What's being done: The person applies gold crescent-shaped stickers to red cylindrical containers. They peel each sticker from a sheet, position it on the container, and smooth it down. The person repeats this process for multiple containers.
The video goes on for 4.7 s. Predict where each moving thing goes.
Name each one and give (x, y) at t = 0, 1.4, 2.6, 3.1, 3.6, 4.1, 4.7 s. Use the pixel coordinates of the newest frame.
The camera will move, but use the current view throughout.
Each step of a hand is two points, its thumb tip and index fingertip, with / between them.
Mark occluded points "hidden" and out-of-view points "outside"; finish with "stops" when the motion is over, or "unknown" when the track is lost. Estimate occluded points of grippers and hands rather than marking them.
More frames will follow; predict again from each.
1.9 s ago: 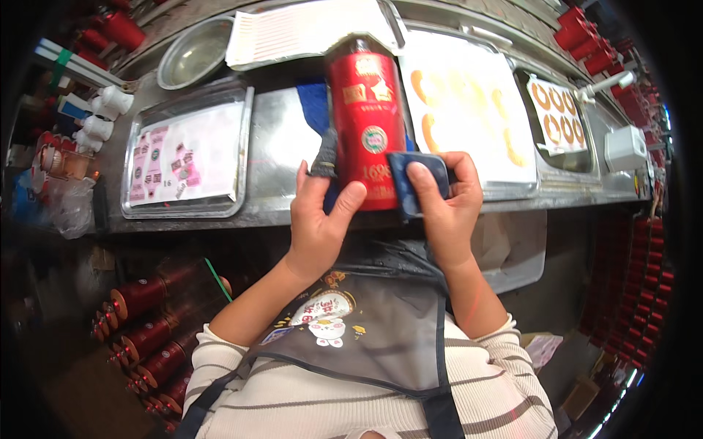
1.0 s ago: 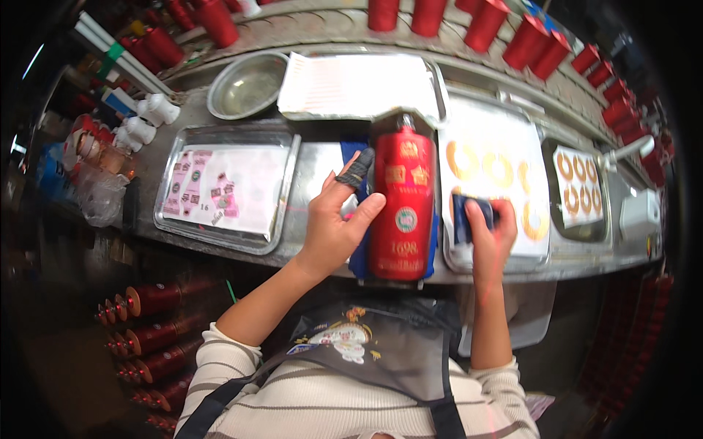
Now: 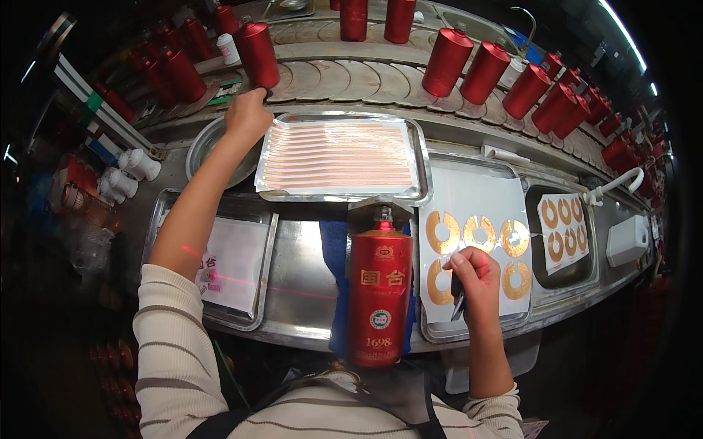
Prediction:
left hand: (266, 112)/(263, 103) (330, 352)/(311, 309) (343, 340)/(326, 298) stops
right hand: (454, 257)/(449, 268) (411, 353)/(422, 356) (414, 342)/(424, 347) (415, 341)/(425, 345) (412, 345)/(424, 349) (413, 344)/(425, 345) (409, 341)/(420, 343)

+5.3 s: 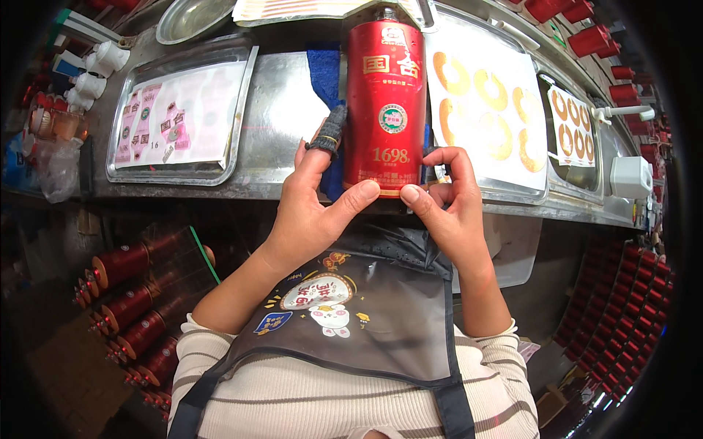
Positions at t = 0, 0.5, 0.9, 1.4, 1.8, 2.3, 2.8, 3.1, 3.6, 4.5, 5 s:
thin gold strip decal: (389, 192) (396, 193) (398, 191) (404, 188) (394, 186) (389, 186) (384, 187) (391, 190) (411, 188) (396, 190) (392, 189)
left hand: (372, 189)/(345, 125) (381, 194)/(353, 131) (382, 190)/(364, 137) (373, 229)/(358, 214) (367, 226)/(345, 215) (389, 218)/(392, 196) (360, 209)/(346, 173) (353, 218)/(349, 189) (372, 208)/(388, 183) (349, 212)/(358, 187) (382, 196)/(381, 139)
right hand: (402, 189)/(427, 166) (410, 183)/(431, 160) (412, 183)/(436, 158) (420, 184)/(441, 159) (416, 180)/(439, 157) (421, 178)/(428, 153) (426, 200)/(431, 191) (432, 207)/(440, 207) (425, 189)/(435, 192) (430, 191)/(437, 197) (421, 193)/(426, 196)

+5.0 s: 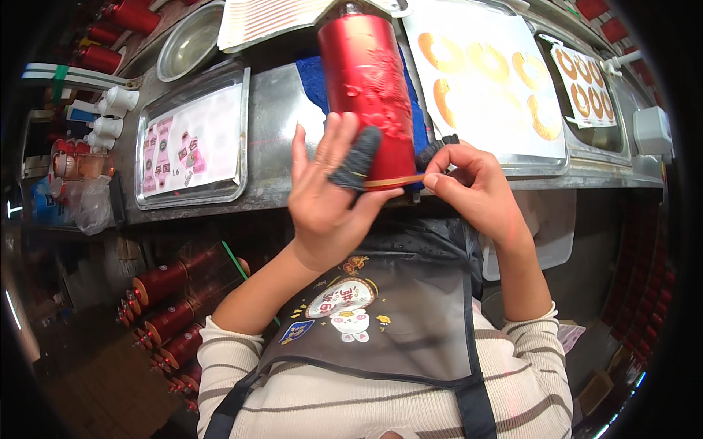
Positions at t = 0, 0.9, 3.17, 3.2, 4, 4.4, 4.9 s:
thin gold strip decal: (395, 181) (402, 184) (403, 182) (404, 182) (391, 183) (359, 186) (373, 180)
left hand: (388, 189)/(372, 133) (387, 187)/(383, 147) (360, 213)/(362, 189) (360, 213)/(362, 189) (341, 221)/(350, 193) (361, 203)/(379, 177) (372, 179)/(388, 102)
right hand: (427, 181)/(434, 184) (427, 181)/(432, 182) (388, 184)/(418, 155) (389, 184)/(417, 155) (381, 187)/(408, 156) (405, 175)/(407, 157) (405, 219)/(399, 209)

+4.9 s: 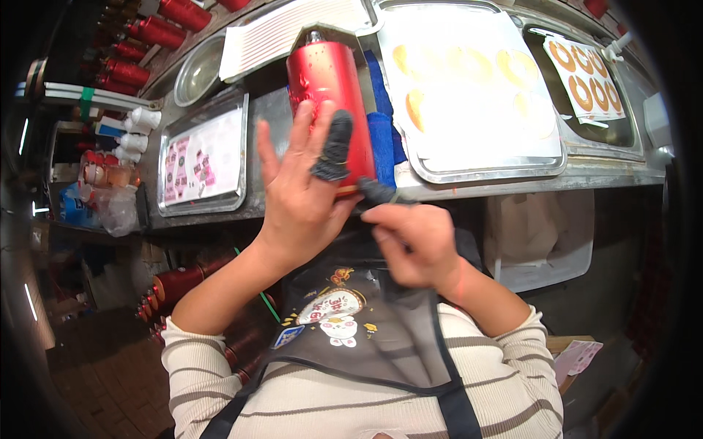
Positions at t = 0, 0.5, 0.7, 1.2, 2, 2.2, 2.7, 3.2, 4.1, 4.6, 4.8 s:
red bottle with gold lettering: (330, 104) (338, 118) (345, 115) (342, 111) (359, 110) (352, 114) (348, 108) (363, 114) (413, 111) (167, 320) (172, 319)
thin gold strip decal: (346, 190) (349, 194) (359, 186) (365, 180) (377, 190) (367, 194) (379, 188) (391, 181) hidden hidden hidden
left hand: (352, 190)/(348, 117) (352, 192)/(303, 143) (357, 191)/(321, 142) (335, 183)/(341, 166) (348, 171)/(351, 151) (340, 169)/(342, 143) (380, 209)/(355, 201) (372, 222)/(367, 219) (347, 2)/(354, 14) (127, 316)/(131, 314) (153, 325)/(152, 328)
right hand: (384, 227)/(373, 217) (394, 223)/(390, 210) (404, 216)/(402, 203) (382, 229)/(361, 221) (388, 167)/(409, 130) (383, 179)/(403, 130) (409, 170)/(405, 138) (436, 226)/(442, 185) (442, 206)/(446, 121) (232, 283)/(175, 280) (254, 275)/(196, 249)

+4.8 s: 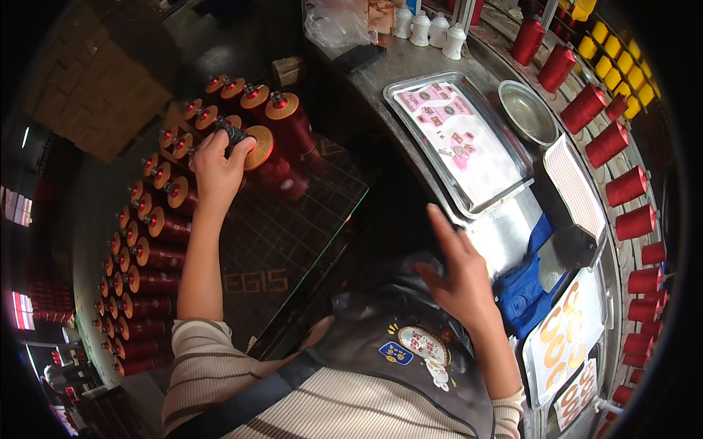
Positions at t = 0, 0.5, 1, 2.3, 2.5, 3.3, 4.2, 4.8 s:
plain red bottle: hidden hidden (598, 86) (542, 210) (542, 220) (534, 223) stops
dark blue squeegee card: hidden hidden hidden (550, 402) (558, 398) (557, 411) (546, 430) (546, 429)
sheet of gold crescent stickers: (562, 338) (562, 338) (562, 338) (562, 338) (562, 338) (562, 338) (562, 338) (558, 320)
sheet of gold crescent stickers: (577, 393) (577, 393) (577, 393) (577, 382) (579, 376) (574, 390) (565, 395) (564, 394)
left hand: (248, 141)/(238, 139) (243, 141)/(236, 140) (539, 111)/(528, 78) (515, 208)/(532, 149) (513, 221)/(535, 162) (530, 328)/(540, 335) (528, 348)/(541, 352) (539, 385)/(546, 387)
right hand: (428, 269)/(436, 206) (510, 325)/(539, 288) (542, 327)/(569, 310) (565, 394)/(561, 397) (571, 395)/(566, 396) (574, 403)/(574, 401) (564, 421)/(567, 414) (566, 418)/(568, 413)

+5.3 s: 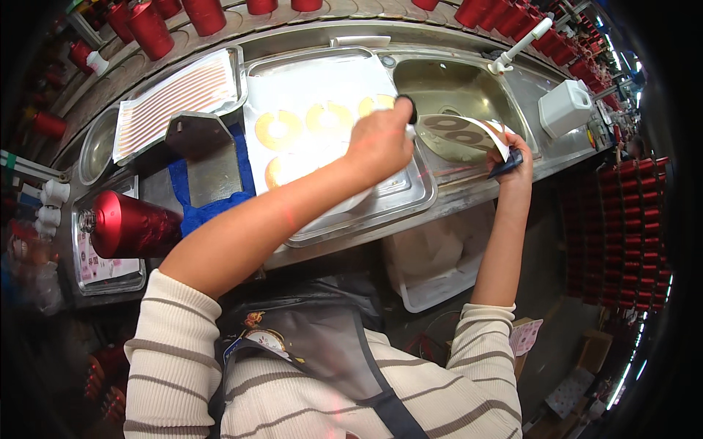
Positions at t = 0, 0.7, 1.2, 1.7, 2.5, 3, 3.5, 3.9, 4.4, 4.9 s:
plain red bottle: (132, 227) (132, 227) (132, 227) (132, 227) (132, 227) (132, 227) (132, 227) (132, 227) (133, 215) (146, 241)
dark blue squeegee card: (506, 164) (372, 246) (337, 216) (364, 240) (380, 201) (396, 180) (437, 196) (422, 223) (314, 235) hidden
sheet of gold crescent stickers: (324, 137) (301, 84) (303, 108) (327, 146) (317, 121) (326, 129) (333, 138) (322, 138) stops
sheet of gold crescent stickers: (464, 132) (370, 169) (343, 147) (321, 193) hidden hidden hidden hidden hidden hidden
left hand: (401, 133)/(401, 120) outside outside (372, 91)/(366, 78) (264, 157)/(264, 151) (263, 167)/(259, 163) (280, 173)/(263, 156) (207, 265)/(198, 266) (163, 238)/(103, 201) (169, 285)/(96, 248)
right hand: (507, 132)/(496, 124) (366, 200)/(366, 208) (318, 171)/(320, 181) (362, 191)/(364, 205) (386, 154)/(367, 154) (401, 132)/(393, 141) (438, 159)/(440, 170) (414, 170)/(412, 151) (275, 186)/(267, 173) (162, 283)/(140, 208)

